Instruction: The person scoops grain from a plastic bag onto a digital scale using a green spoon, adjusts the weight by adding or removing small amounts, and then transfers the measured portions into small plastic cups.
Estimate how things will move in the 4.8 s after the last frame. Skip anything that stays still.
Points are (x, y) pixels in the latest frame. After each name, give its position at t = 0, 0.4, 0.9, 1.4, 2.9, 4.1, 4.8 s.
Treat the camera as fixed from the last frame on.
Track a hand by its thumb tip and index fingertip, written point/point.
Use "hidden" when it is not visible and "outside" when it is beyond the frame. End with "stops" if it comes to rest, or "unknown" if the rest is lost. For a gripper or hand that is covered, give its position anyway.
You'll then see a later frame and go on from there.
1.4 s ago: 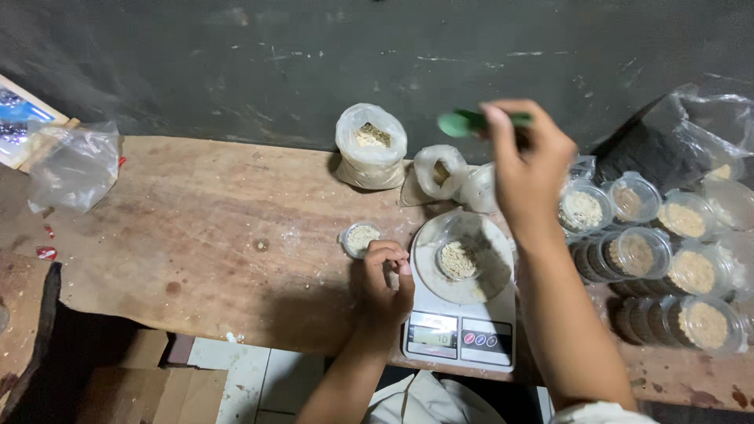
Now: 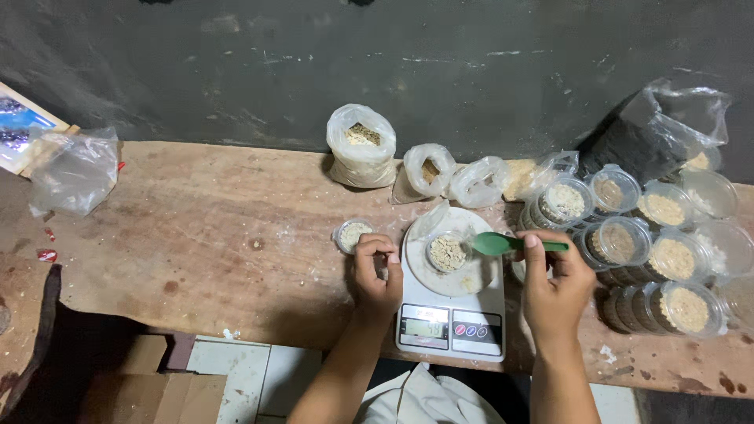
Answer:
green plastic spoon: (509, 244) (532, 249) (522, 250) (532, 248) (486, 259) (512, 278) (557, 285)
small lidded clear cup of grain: (447, 253) (447, 253) (447, 253) (447, 253) (448, 262) (386, 272) (351, 231)
left hand: (391, 252)/(391, 251) (391, 252)/(390, 251) (391, 251)/(390, 251) (402, 251)/(393, 226) (441, 265)/(430, 241) (379, 271)/(373, 257) (350, 227)/(337, 206)
right hand: (533, 234)/(520, 236) (561, 243)/(549, 241) (546, 243)/(535, 243) (558, 244)/(547, 243) (457, 253)/(466, 271) (478, 273)/(477, 269) (543, 297)/(555, 279)

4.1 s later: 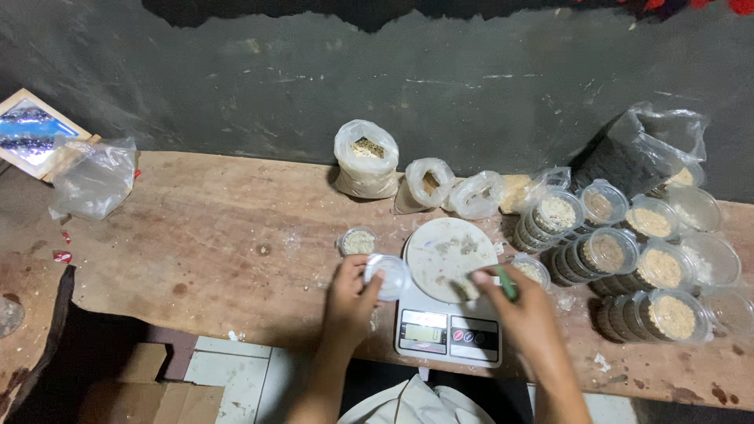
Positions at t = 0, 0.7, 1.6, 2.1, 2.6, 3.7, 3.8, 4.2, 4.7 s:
green plastic spoon: (507, 284) (551, 294) (472, 280) (473, 275) (476, 265) (455, 175) (450, 164) (407, 88) (371, 144)
small lidded clear cup of grain: (386, 277) (355, 237) stops
small lidded clear cup of grain: (529, 273) (526, 277) (450, 258) stops
left hand: (380, 276)/(375, 262) (353, 233)/(342, 213) (455, 288)/(437, 234) (449, 281)/(437, 231) (450, 282)/(437, 231) (455, 285)/(421, 227) (450, 279)/(423, 230) (365, 210)/(351, 180) (362, 196)/(342, 167)
right hand: (474, 278)/(473, 275) (538, 305)/(549, 289) (467, 292)/(459, 276) (474, 282)/(475, 285) (466, 273)/(465, 278) (437, 182)/(439, 172) (432, 165)/(446, 170) (395, 89)/(399, 91) (372, 140)/(372, 141)

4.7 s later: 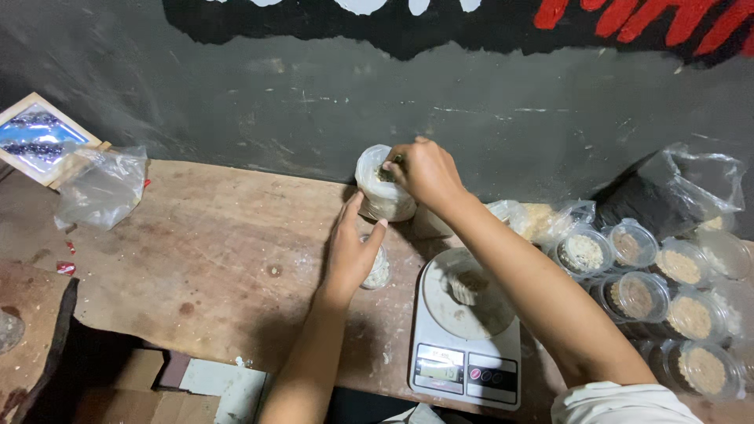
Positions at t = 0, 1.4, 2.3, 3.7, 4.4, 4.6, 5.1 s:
green plastic spoon: (391, 168) (423, 156) (529, 225) (505, 282) (571, 281) (571, 281) (555, 282)
left hand: (382, 225)/(361, 192) (476, 302)/(462, 300) (449, 291)/(443, 292) (421, 294)/(426, 297) (411, 297)/(419, 298) stops
right hand: (393, 164)/(393, 165) (425, 146)/(424, 151) (530, 222)/(520, 225) (513, 276)/(510, 278) (590, 275)/(582, 273) (586, 276)/(580, 276) (563, 276)/(557, 276)

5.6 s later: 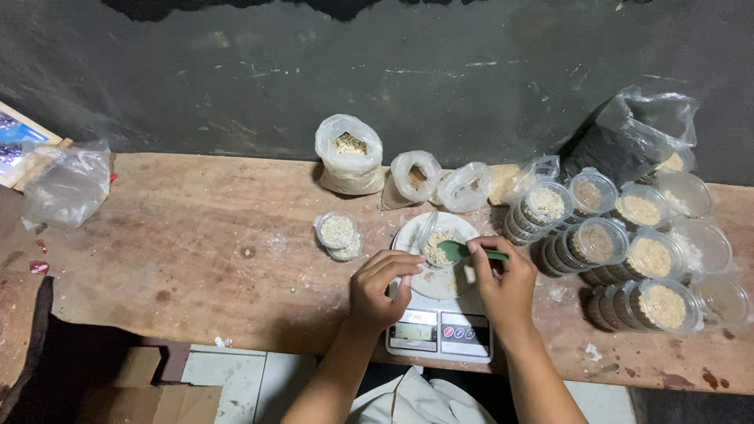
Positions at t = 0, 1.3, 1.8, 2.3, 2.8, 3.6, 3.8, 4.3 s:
green plastic spoon: (467, 251) (389, 110) (494, 223) (468, 232) (462, 239) (481, 229) (487, 210) (412, 115)
left hand: (409, 271)/(423, 274) (372, 259)/(372, 260) stops
right hand: (473, 245)/(472, 246) (391, 101)/(395, 105) (500, 217)/(496, 219) (473, 233)/(470, 231) (468, 241)/(466, 240) (492, 219)/(487, 220) (501, 200)/(497, 202) (419, 102)/(418, 103)

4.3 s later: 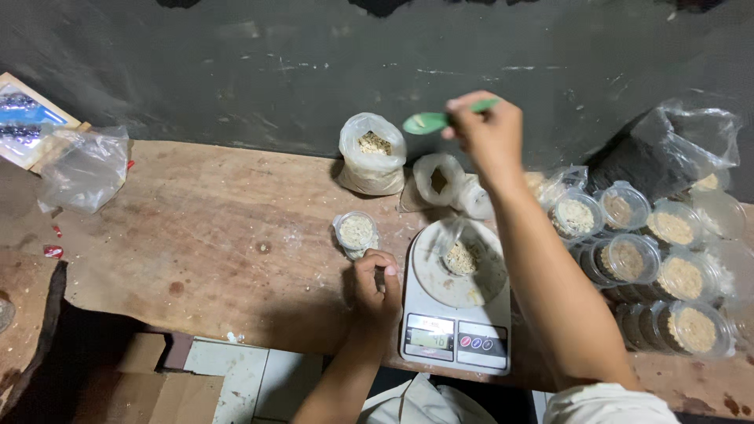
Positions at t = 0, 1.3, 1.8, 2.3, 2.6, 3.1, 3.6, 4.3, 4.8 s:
green plastic spoon: (442, 118) (477, 253) (480, 260) (478, 261) (482, 260) (503, 247) (502, 244) (401, 117) (548, 217)
left hand: (388, 265)/(389, 266) (431, 283)/(441, 273) (432, 283)/(442, 277) (432, 285)/(442, 280) (441, 291)/(456, 272) (408, 289)/(399, 274) (404, 285)/(392, 274) (399, 280)/(388, 273) (429, 277)/(432, 246)
right hand: (451, 106)/(448, 107) (483, 248)/(479, 251) (490, 253)/(485, 255) (487, 252)/(482, 256) (491, 250)/(485, 255) (515, 237)/(508, 237) (519, 231)/(511, 234) (402, 113)/(402, 111) (536, 214)/(514, 226)

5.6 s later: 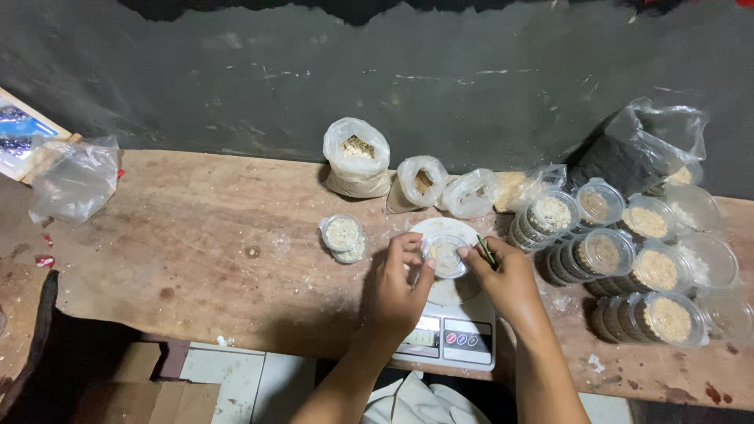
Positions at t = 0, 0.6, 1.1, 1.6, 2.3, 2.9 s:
green plastic spoon: (485, 251) (472, 268) (472, 269) (548, 245) (564, 245) (496, 269)
small lidded clear cup of grain: (444, 257) (434, 271) (431, 272) (329, 218) (338, 226) (340, 227)
small lidded clear cup of grain: (550, 213) (550, 213) (550, 213) (550, 213) (553, 219) (472, 235)
left hand: (430, 262)/(418, 239) (432, 264)/(436, 256) (428, 265)/(429, 261) (344, 225)/(314, 203) (333, 221)/(309, 201) (394, 275)/(394, 257)
right hand: (459, 249)/(469, 265) (447, 267)/(465, 285) (447, 267)/(454, 280) (537, 253)/(563, 216) (555, 243)/(559, 236) (488, 277)/(481, 259)

